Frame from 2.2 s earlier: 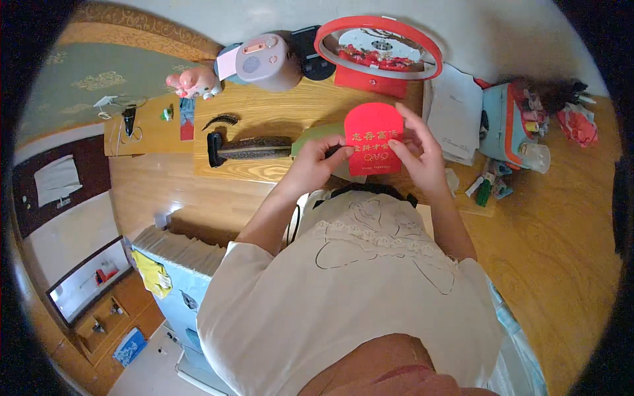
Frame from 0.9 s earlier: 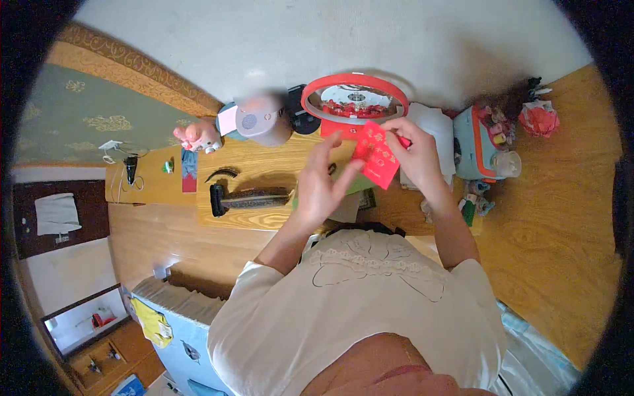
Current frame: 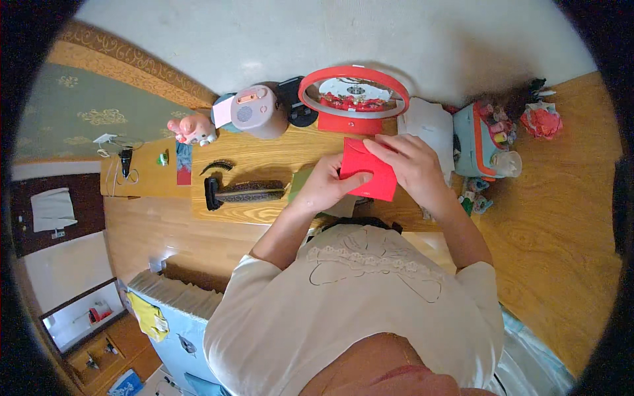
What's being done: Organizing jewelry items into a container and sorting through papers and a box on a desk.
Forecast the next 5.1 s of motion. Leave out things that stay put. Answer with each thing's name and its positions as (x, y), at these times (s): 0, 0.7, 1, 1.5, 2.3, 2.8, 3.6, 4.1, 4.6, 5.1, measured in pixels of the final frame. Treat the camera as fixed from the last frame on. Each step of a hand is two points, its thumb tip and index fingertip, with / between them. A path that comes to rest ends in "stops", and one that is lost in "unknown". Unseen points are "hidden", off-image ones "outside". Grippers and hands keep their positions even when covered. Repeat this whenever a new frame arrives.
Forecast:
red envelope with gold lettering: (369, 169) (363, 168) (372, 176) (374, 180) (377, 183) (377, 180) (369, 171) (374, 171) (375, 165) (369, 163)
left hand: (370, 178)/(373, 171) (363, 173)/(368, 164) (368, 180)/(373, 171) (368, 180)/(375, 175) (377, 192)/(378, 182) (375, 190)/(376, 182) (368, 193)/(374, 178) (374, 192)/(380, 178) (376, 182)/(380, 172) (368, 176)/(370, 166)
right hand: (390, 162)/(373, 141) (393, 166)/(380, 150) (386, 164)/(382, 159) (387, 173)/(385, 169) (391, 177)/(388, 176) (390, 178)/(391, 177) (390, 173)/(386, 170) (392, 178)/(387, 172) (397, 165)/(393, 165) (385, 166)/(381, 153)

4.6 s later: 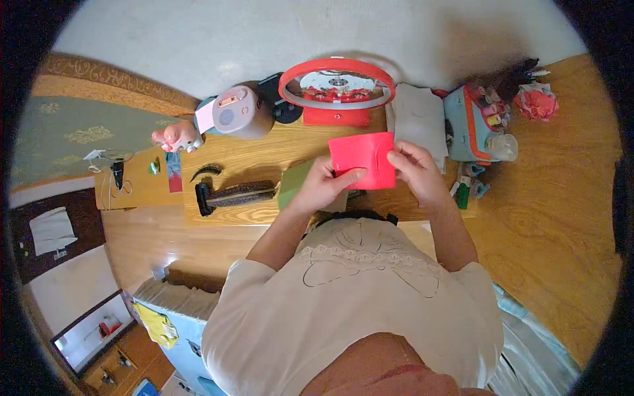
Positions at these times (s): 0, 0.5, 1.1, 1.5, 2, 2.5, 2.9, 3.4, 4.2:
red envelope with gold lettering: (363, 161) (349, 160) (328, 161) (317, 148) (210, 122) (226, 114) (228, 129) stops
green cardboard box: (297, 183) (297, 183) (297, 183) (297, 183) (297, 183) (297, 183) (297, 183) (314, 170) (324, 176)
small white paper card: (333, 202) (333, 202) (333, 202) (333, 202) (333, 202) (322, 202) (324, 203) (329, 182) (348, 101)
left hand: (366, 178)/(369, 167) (357, 171)/(359, 161) (348, 177)/(351, 161) (292, 135)/(309, 139) (213, 116)/(210, 122) (222, 124)/(206, 127) (242, 145)/(224, 135) (296, 152)/(295, 144) (276, 123)/(297, 136)
right hand: (386, 159)/(382, 158) (374, 160)/(369, 147) (355, 139)/(346, 137) (360, 137)/(338, 127) (383, 148)/(376, 140) (343, 212)/(328, 195) (340, 207)/(319, 193) (347, 200)/(323, 184) (373, 123)/(354, 106)

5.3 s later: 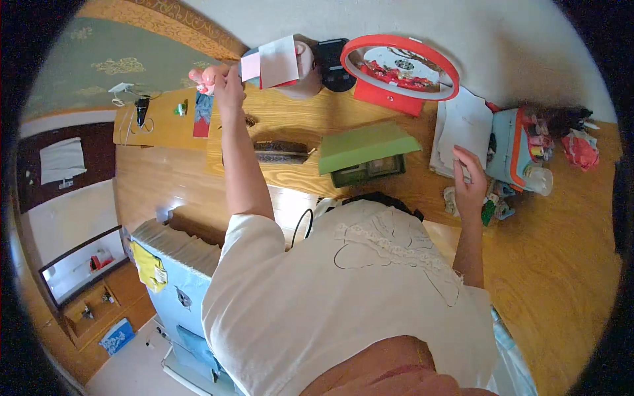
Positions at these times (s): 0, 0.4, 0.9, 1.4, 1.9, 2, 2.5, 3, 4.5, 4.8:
black printed cards: (349, 170) (349, 170) (347, 152) (338, 145) (330, 146) (331, 146) (345, 164) (366, 148) hidden hidden
folded papers with ultrasound printout: (464, 132) (464, 132) (464, 132) (464, 132) (464, 132) (464, 132) (464, 132) (464, 132) (487, 155) (494, 166)
left hand: (236, 69)/(234, 70) (265, 129)/(267, 131) (349, 176)/(346, 156) (330, 163)/(325, 150) (317, 157)/(315, 154) (318, 158)/(316, 153) (331, 169)/(324, 163) (358, 157)/(355, 139) (492, 164)/(487, 152) (474, 159)/(477, 159)
right hand: (458, 164)/(455, 152) (446, 167)/(448, 149) (401, 121)/(401, 115) (405, 121)/(405, 112) (407, 119)/(406, 112) (406, 120)/(405, 112) (405, 120)/(405, 111) (407, 120)/(407, 115) (497, 182)/(489, 174) (511, 198)/(505, 181)

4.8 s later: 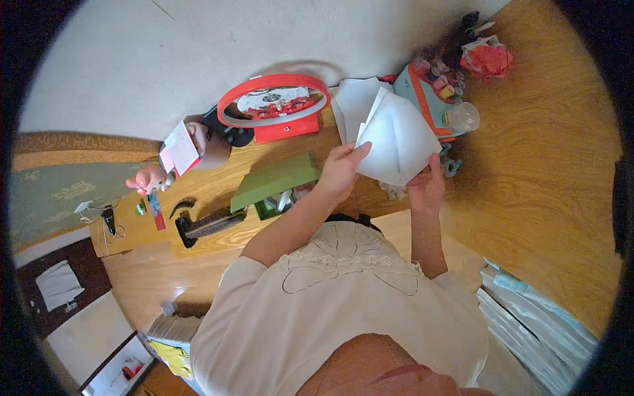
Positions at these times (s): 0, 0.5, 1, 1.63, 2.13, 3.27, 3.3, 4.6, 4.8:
folded papers with ultrasound printout: (397, 139) (407, 161) (387, 187) (398, 176) (398, 177) (389, 176) (389, 175) (377, 179) (376, 179)
left hand: (369, 145)/(376, 143) (390, 185)/(389, 154) (388, 152)/(376, 138) (371, 175)/(372, 170) (373, 173)/(372, 167) (366, 160)/(369, 162) (366, 160)/(369, 162) (368, 173)/(368, 163) (367, 171)/(366, 161)
right hand: (437, 156)/(424, 143) (410, 166)/(409, 160) (387, 181)/(384, 168) (437, 164)/(432, 161) (440, 171)/(452, 162) (417, 186)/(418, 188) (418, 185)/(419, 188) (394, 183)/(403, 161) (400, 179)/(416, 150)

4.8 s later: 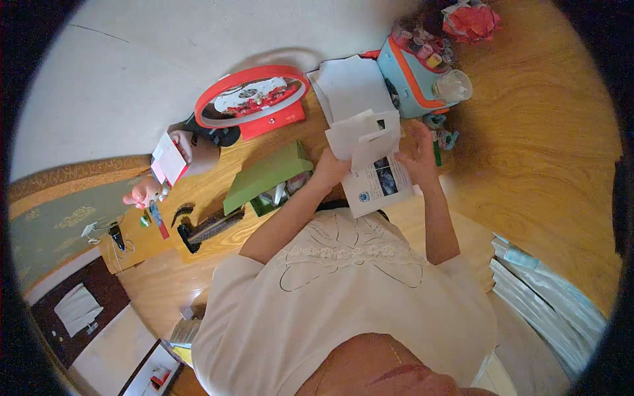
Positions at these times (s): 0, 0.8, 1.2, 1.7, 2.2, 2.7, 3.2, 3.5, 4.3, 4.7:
folded papers with ultrasound printout: (369, 161) (355, 169) (352, 164) (352, 166) (354, 168) (355, 166) hidden hidden hidden hidden
blank white paper sheets: (352, 88) (352, 88) (349, 92) (347, 93) (340, 91) (335, 82) (359, 162) (357, 161) (340, 176) (236, 154)
book with penguin cover: hidden hidden hidden hidden hidden (333, 94) (333, 94) (333, 94) (348, 99) (346, 100)
left hand: (358, 154)/(357, 143) (348, 160)/(336, 151) (344, 156)/(329, 149) (344, 160)/(331, 150) (346, 161)/(338, 155) (349, 157)/(342, 151) (353, 143)/(359, 143) (365, 160)/(363, 148) (357, 186)/(359, 177) (225, 183)/(216, 169)
right hand: (394, 159)/(409, 127) (387, 123)/(399, 117) (383, 124)/(400, 119) (369, 118)/(389, 113) (384, 107)/(392, 109) (408, 102)/(414, 94) (393, 167)/(405, 144) (388, 167)/(402, 145) (365, 115)/(387, 100) (376, 119)/(391, 107)

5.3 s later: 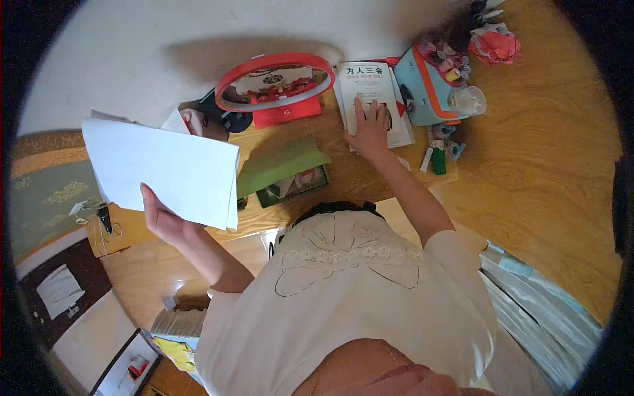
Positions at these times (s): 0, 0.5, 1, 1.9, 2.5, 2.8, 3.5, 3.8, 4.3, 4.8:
blank white paper sheets: (166, 170) (129, 201) (124, 210) (144, 237) (197, 227) (238, 209) (244, 189) (239, 212) (220, 174) (302, 159)
book with penguin cover: (369, 99) (361, 99) (369, 93) (368, 93) (389, 134) (281, 172) (275, 154) (296, 178) (289, 178) (249, 180)
left hand: (143, 191)/(149, 170) (120, 222)/(121, 205) (116, 235)/(116, 218) (140, 239)/(145, 235) (186, 231)/(193, 210) (219, 205)/(228, 197) (228, 191)/(238, 182) (222, 208)/(231, 201) (198, 191)/(203, 176) (291, 160)/(289, 158)
right hand: (352, 132)/(361, 101) (356, 140)/(353, 113) (379, 128)/(373, 117) (408, 110)/(402, 110) (470, 146)/(463, 124) (361, 149)/(356, 142) (340, 137)/(325, 137) (341, 158)/(337, 154) (310, 168)/(315, 158) (377, 118)/(383, 106)

